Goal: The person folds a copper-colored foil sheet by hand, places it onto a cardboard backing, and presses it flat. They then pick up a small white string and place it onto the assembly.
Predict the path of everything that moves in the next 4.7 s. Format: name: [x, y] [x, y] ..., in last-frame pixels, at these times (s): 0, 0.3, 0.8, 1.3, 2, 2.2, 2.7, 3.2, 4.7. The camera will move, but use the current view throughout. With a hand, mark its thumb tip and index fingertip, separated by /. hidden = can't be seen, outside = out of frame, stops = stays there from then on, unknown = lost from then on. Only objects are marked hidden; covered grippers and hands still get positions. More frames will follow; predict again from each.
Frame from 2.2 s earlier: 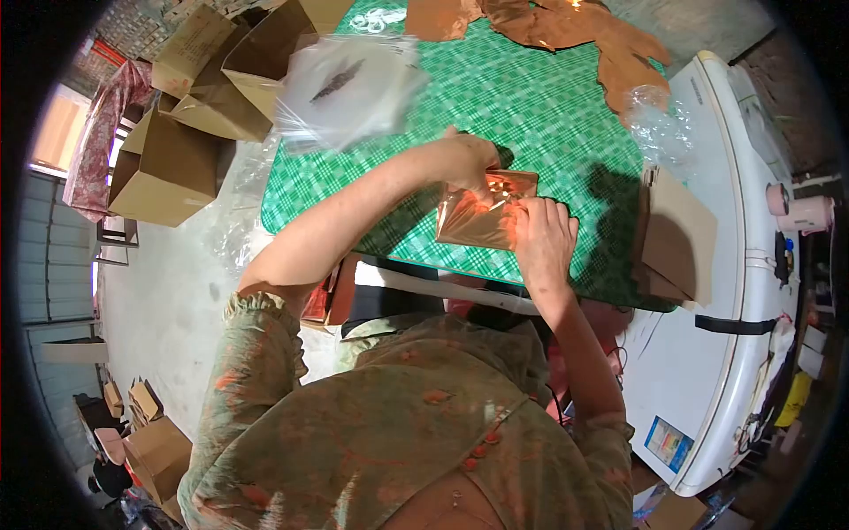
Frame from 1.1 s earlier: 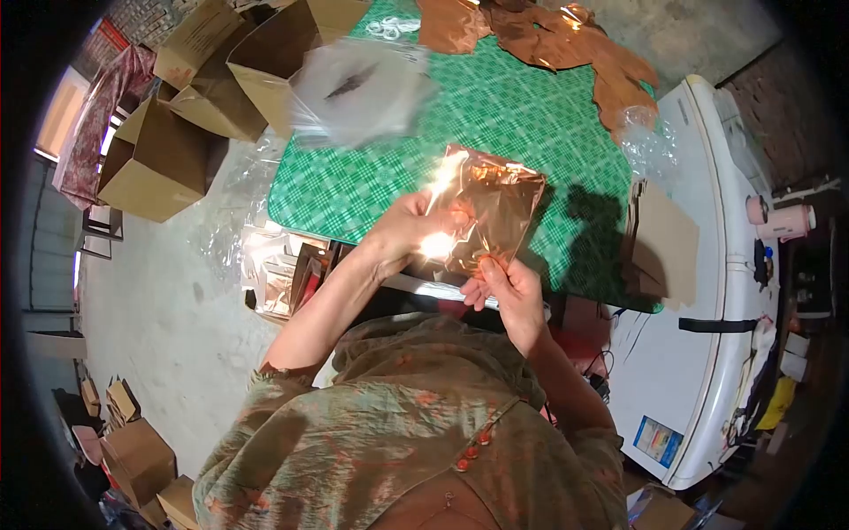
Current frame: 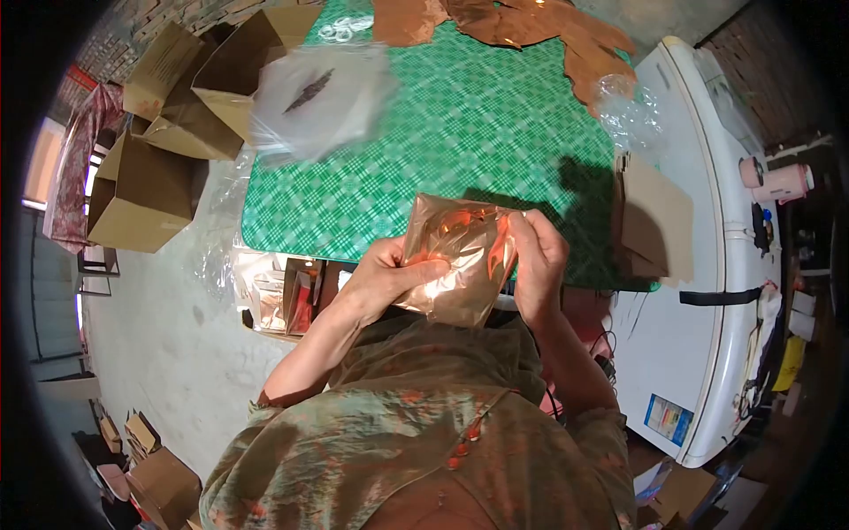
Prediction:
folded copper foil sheet: [458, 260] [465, 253] [459, 251] [465, 253] [452, 245] [450, 244] [396, 212] [359, 209] [374, 172]
tan cardboard backing card: [658, 219] [658, 219] [658, 219] [658, 219] [657, 217] [659, 217] [548, 164] [461, 159] [480, 181]
left hand: [443, 268]/[448, 256] [447, 257]/[452, 249] [440, 253]/[447, 244] [449, 257]/[452, 248] [436, 242]/[442, 235] [436, 240]/[442, 231] [377, 208]/[383, 205] [340, 210]/[346, 208] [361, 174]/[360, 174]
right hand: [513, 215]/[505, 233] [526, 216]/[523, 197] [521, 218]/[517, 200] [517, 219]/[514, 209] [621, 232]/[630, 227] [629, 236]/[634, 226] [522, 190]/[528, 187] [405, 64]/[411, 65] [512, 215]/[526, 175]

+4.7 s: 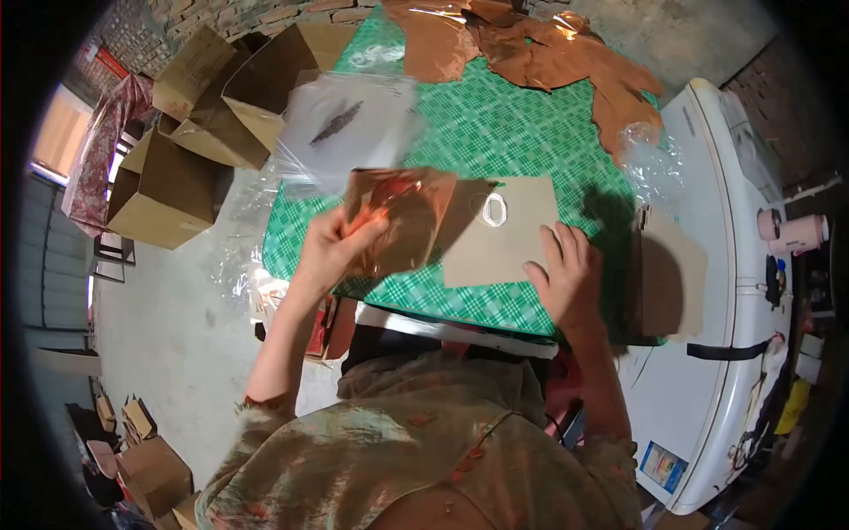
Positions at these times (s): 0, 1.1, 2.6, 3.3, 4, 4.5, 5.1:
folded copper foil sheet: [397, 221] [513, 236] [508, 223] stops
left hand: [384, 223]/[382, 221] [500, 263]/[515, 240] [516, 245]/[511, 188] [525, 248]/[525, 188] [526, 250]/[526, 188] [519, 248]/[522, 191] [521, 244]/[525, 192]
right hand: [529, 268]/[546, 230] [569, 248]/[570, 239] [550, 223]/[563, 193] [536, 229]/[556, 191] [535, 231]/[553, 194] [536, 240]/[547, 202] [538, 241]/[540, 212]

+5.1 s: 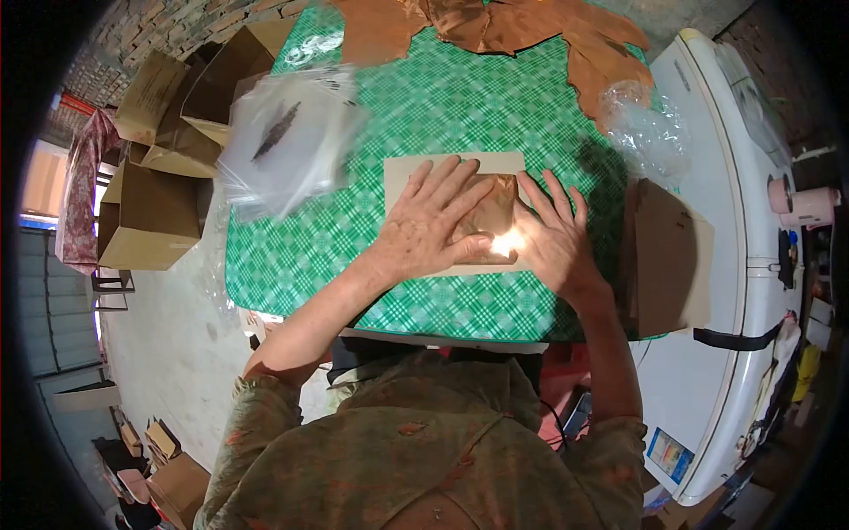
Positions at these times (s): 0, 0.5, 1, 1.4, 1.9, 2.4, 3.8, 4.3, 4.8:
folded copper foil sheet: [471, 219] [471, 218] [474, 219] [472, 219] [470, 220] [469, 221] hidden [463, 291] [457, 290]
tan cardboard backing card: [455, 213] [455, 214] [455, 214] [455, 214] [455, 214] [455, 214] [449, 294] stops
right hand: [511, 235]/[511, 200] [508, 229]/[510, 214] [508, 224]/[507, 209] [517, 225]/[511, 206] [509, 245]/[515, 222] [495, 259]/[505, 227] [443, 316]/[481, 249] [430, 299]/[451, 243] [429, 300]/[440, 245]

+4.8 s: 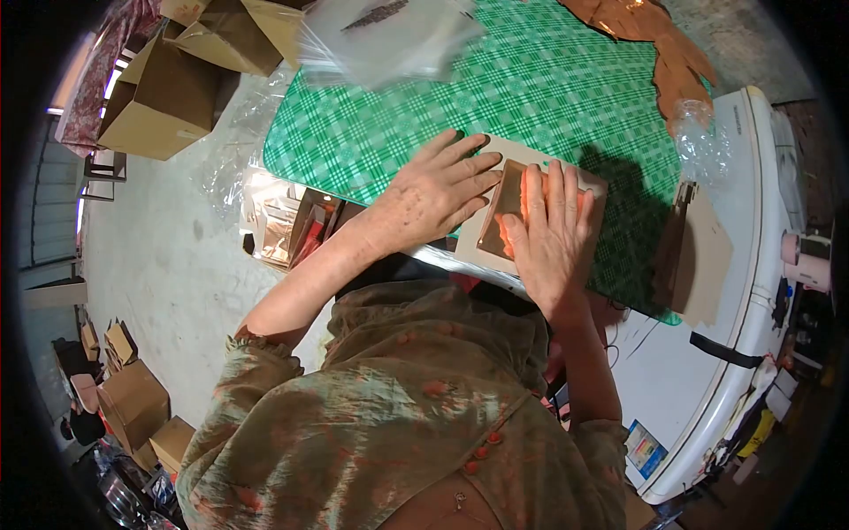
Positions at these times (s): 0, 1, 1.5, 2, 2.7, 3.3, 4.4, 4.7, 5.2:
folded copper foil sheet: [536, 213] [537, 211] [535, 209] [535, 208] [535, 207] [536, 208] [556, 215] stops
left hand: [480, 204]/[500, 170] [480, 211]/[495, 181] [480, 218]/[499, 186] [481, 232]/[498, 204] [504, 189]/[529, 156] [476, 209]/[488, 185] [488, 262]/[535, 208] [500, 267]/[547, 223] [502, 252]/[549, 204]
right hand: [503, 216]/[533, 165] [499, 215]/[521, 166] [496, 219]/[514, 167] [491, 221]/[513, 167] [488, 224]/[515, 172] [488, 231]/[512, 164] [575, 294]/[615, 236] [571, 280]/[603, 234] [572, 269]/[593, 225]

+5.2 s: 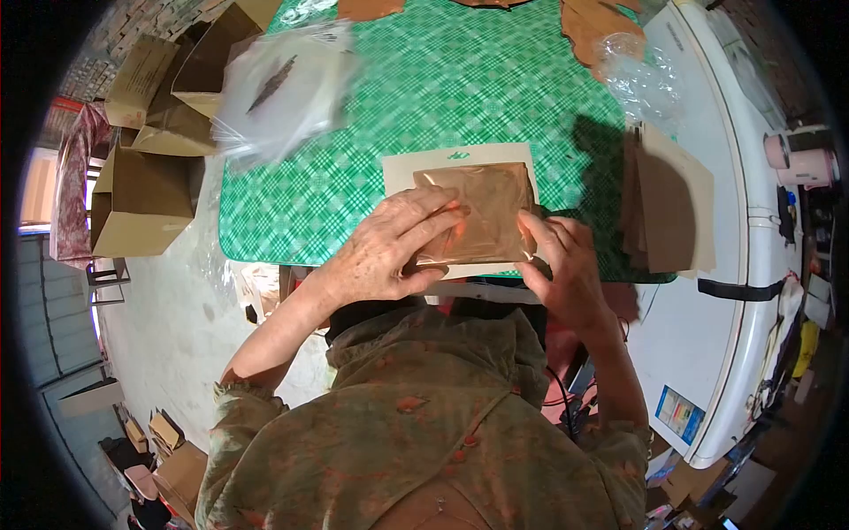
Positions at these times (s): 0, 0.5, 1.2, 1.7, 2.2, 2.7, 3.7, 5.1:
folded copper foil sheet: [475, 213] [467, 186] [483, 139] [476, 133] [481, 128] [481, 124] [474, 112] [474, 109]
left hand: [436, 272]/[462, 211] [406, 195]/[386, 122] [473, 217]/[480, 167] [480, 188]/[485, 159] [483, 154]/[486, 122] [471, 137]/[480, 106] [469, 149]/[473, 130] [476, 146]/[473, 128]
right hand: [519, 265]/[522, 214] [534, 201]/[527, 172] [557, 131]/[568, 113] [557, 140]/[544, 123] [553, 158]/[547, 126] [543, 159]/[551, 126] [520, 161]/[526, 134] [515, 147]/[515, 141]

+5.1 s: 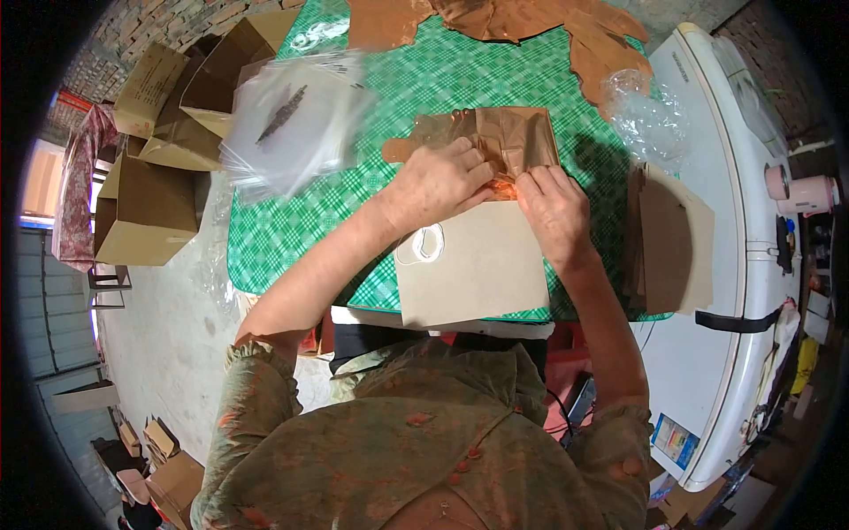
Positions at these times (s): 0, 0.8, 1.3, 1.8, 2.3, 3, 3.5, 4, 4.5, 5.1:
left hand: [484, 191]/[482, 173] [477, 189]/[481, 180] [480, 197]/[484, 184] [499, 180]/[503, 152] [496, 180]/[502, 139] [497, 178]/[500, 145] [497, 177]/[501, 141] [495, 180]/[523, 150] [502, 184]/[515, 159] [506, 195]/[512, 159]
right hand: [521, 192]/[522, 186] [521, 194]/[522, 188] [523, 194]/[523, 188] [523, 193]/[521, 188] [522, 189]/[521, 184] [542, 198]/[542, 184] [542, 198]/[544, 192] [536, 200]/[536, 192] [543, 212]/[538, 197] [537, 224]/[522, 203]

